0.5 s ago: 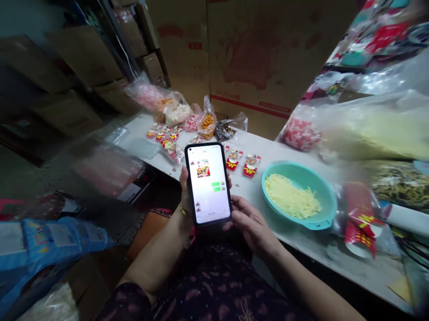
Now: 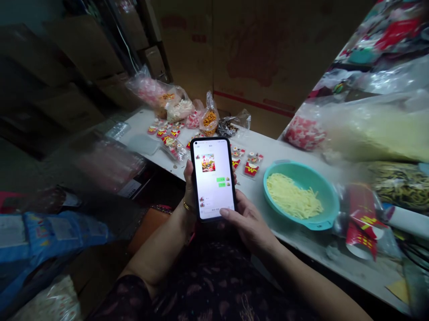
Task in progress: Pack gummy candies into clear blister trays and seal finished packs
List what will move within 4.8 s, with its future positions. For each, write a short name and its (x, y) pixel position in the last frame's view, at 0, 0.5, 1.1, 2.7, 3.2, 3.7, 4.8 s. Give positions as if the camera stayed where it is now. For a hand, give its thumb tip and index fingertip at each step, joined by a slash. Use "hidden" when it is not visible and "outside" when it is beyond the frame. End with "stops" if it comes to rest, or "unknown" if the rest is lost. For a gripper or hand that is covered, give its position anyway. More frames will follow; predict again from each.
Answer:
black smartphone: (214, 178) (213, 177) (213, 176) (229, 221) (280, 279) outside outside
right hand: (223, 210)/(219, 186) (217, 206)/(217, 186) (216, 205)/(217, 186) (244, 292)/(249, 250) outside/(271, 295) outside unknown

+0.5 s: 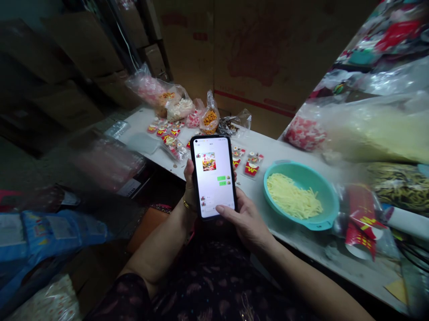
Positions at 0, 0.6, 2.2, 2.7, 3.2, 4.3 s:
black smartphone: (214, 177) (214, 176) (231, 222) (281, 280) outside outside
right hand: (218, 206)/(218, 186) (218, 205)/(218, 186) (246, 293)/(251, 250) outside/(272, 295) outside unknown

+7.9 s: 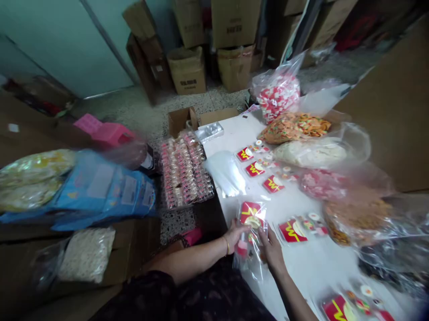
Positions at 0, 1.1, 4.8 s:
bunch of wrapped candy packs: (250, 234) (204, 153) (190, 136)
left hand: (252, 226)/(245, 218) (197, 198)/(201, 190) (184, 143)/(186, 141)
right hand: (262, 229)/(263, 218) (221, 174)/(227, 164) (195, 147)/(196, 145)

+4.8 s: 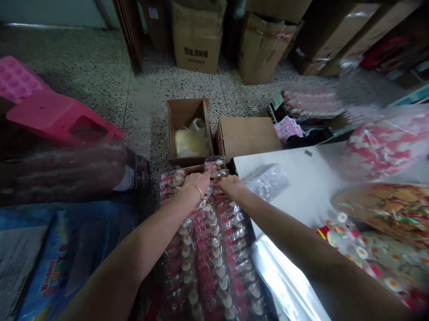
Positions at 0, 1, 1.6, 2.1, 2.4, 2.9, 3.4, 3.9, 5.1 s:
clear plastic sleeve: hidden hidden hidden hidden hidden hidden hidden (293, 275) (288, 265)
left hand: (204, 186)/(206, 179) (210, 204)/(208, 180) (216, 224)/(216, 202) (219, 273)/(229, 256) (220, 283)/(233, 263) outside outside (294, 295)/(295, 270) (294, 278)/(293, 274)
right hand: (222, 194)/(223, 188) (235, 257)/(224, 237) outside/(227, 293) outside outside outside outside outside outside

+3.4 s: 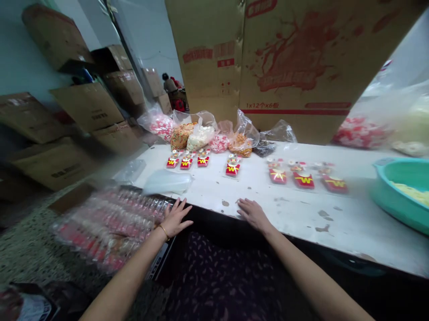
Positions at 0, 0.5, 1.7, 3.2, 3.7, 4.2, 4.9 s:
blister tray of gummies with red fries label: (233, 166) (233, 167) (252, 202) (241, 205) (239, 204) (239, 201) (235, 205)
clear plastic sleeve: hidden (169, 181) (170, 182) (204, 197) (206, 197) (212, 198) (225, 201)
left hand: (190, 221)/(191, 207) (175, 186)/(171, 180) (179, 183)/(179, 183) (225, 189)/(225, 192) (226, 196)/(232, 192) (227, 198)/(228, 198) (247, 199)/(248, 199)
right hand: (238, 211)/(236, 204) (232, 179)/(231, 179) (254, 213)/(250, 192) (247, 220)/(242, 196) (246, 217)/(238, 192) (237, 204)/(232, 201) (251, 200)/(252, 203)

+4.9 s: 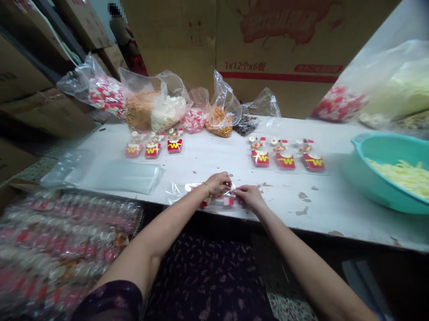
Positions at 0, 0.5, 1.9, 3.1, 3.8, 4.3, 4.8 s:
blister tray of gummies with red fries label: (216, 197) (208, 195) (132, 182) (127, 179) (180, 156) (174, 156) (174, 156)
blister tray of gummies with red fries label: (133, 146) (133, 146) (133, 146) (141, 145) (240, 203) (230, 198) (232, 199)
blister tray of gummies with red fries label: (153, 146) (153, 146) (198, 163) (209, 164) stops
blister tray of gummies with red fries label: (175, 142) (175, 142) (219, 159) hidden (235, 165) stops
clear plastic sleeve: (204, 195) (212, 195) (136, 181) (131, 179) (181, 156) (176, 157) (176, 157)
left hand: (229, 189)/(231, 190) (212, 206)/(213, 179) (136, 192)/(133, 173) (135, 196)/(133, 174) (176, 169)/(181, 148) (144, 182)/(144, 176) (143, 180)/(142, 177)
right hand: (234, 191)/(235, 193) (243, 186)/(244, 190) (205, 173)/(204, 162) (154, 151)/(138, 137) (245, 215)/(237, 188) (235, 209)/(232, 186) (248, 207)/(244, 192)

